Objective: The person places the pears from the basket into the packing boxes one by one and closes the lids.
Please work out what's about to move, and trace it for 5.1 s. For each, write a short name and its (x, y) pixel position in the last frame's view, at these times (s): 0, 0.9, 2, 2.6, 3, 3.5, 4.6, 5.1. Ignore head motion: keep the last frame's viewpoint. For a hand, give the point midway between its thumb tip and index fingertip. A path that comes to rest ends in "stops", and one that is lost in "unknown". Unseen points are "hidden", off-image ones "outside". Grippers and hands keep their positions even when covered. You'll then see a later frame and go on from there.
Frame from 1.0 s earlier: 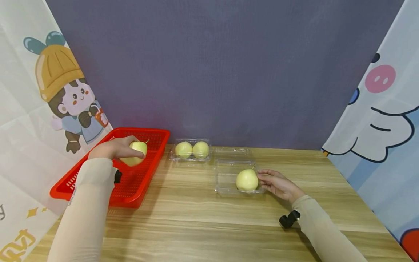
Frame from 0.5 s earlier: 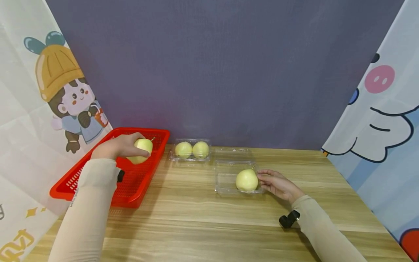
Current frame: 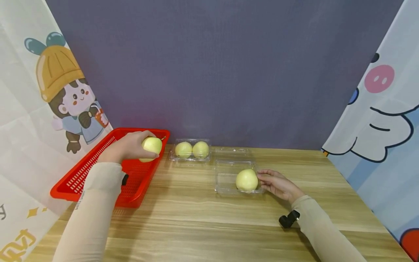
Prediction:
yellow pear: (151, 148) (170, 150) (198, 156) (215, 160) (226, 164) (230, 168) (229, 174) (229, 176)
left hand: (156, 149) (174, 153) (202, 157) (219, 161) (229, 164) (234, 168) (236, 174) (235, 175)

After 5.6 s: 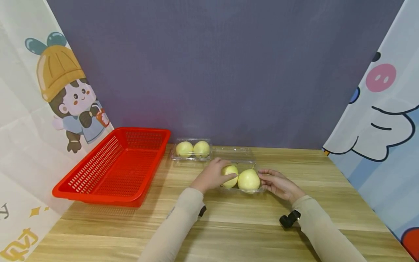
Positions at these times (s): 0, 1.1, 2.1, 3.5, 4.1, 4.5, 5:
left hand: (236, 170) (216, 167) (218, 173) stops
right hand: (261, 175) (261, 175) (261, 175) (257, 161) (257, 160) (260, 157) (261, 156)

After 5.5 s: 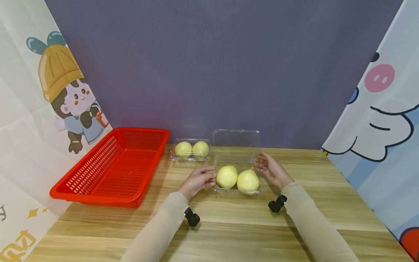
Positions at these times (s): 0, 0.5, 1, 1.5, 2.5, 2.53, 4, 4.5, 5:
left hand: (217, 172) (217, 172) (217, 173) (217, 173) (217, 173) (217, 172) (215, 172) (216, 178) (217, 181)
right hand: (262, 153) (262, 153) (262, 156) (261, 159) (261, 162) (261, 163) (260, 167) stops

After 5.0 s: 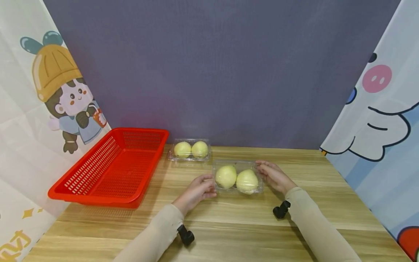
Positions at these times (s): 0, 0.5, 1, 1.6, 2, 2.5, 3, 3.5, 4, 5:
right hand: (259, 167) (259, 165) (262, 170) (264, 184) (263, 193) (263, 193) unknown

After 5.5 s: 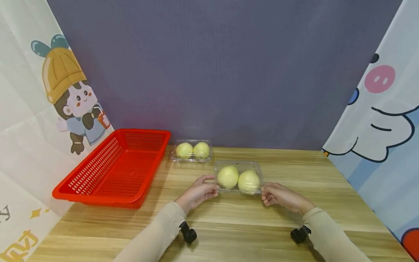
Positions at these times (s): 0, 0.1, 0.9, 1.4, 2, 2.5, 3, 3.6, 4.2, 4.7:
left hand: (219, 184) (219, 184) (219, 184) (217, 180) (226, 177) (233, 178) (232, 180) unknown
right hand: (265, 194) (265, 194) (265, 194) (264, 194) (264, 194) (264, 194) (265, 193) (269, 180) (258, 178) (249, 183)

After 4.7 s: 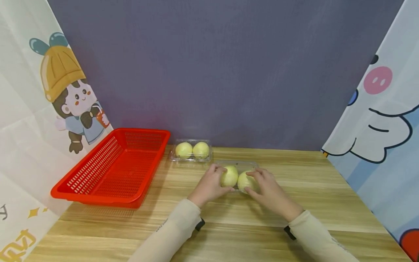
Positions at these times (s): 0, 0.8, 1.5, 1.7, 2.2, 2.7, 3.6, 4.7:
yellow pear: (228, 177) (228, 176) (228, 171) (228, 168) (228, 167) (227, 162) (227, 158) (227, 153)
clear plastic clamshell box: (238, 179) (238, 178) (237, 172) (237, 170) (236, 168) (236, 165) (235, 160) (233, 156)
yellow pear: (247, 182) (247, 181) (245, 175) (244, 173) (244, 171) (243, 167) (242, 163) (241, 158)
left hand: (232, 181) (232, 180) (231, 173) (231, 171) (231, 169) (230, 165) (230, 160) (229, 155)
right hand: (248, 183) (248, 183) (246, 177) (246, 174) (245, 172) (244, 168) (244, 163) (243, 157)

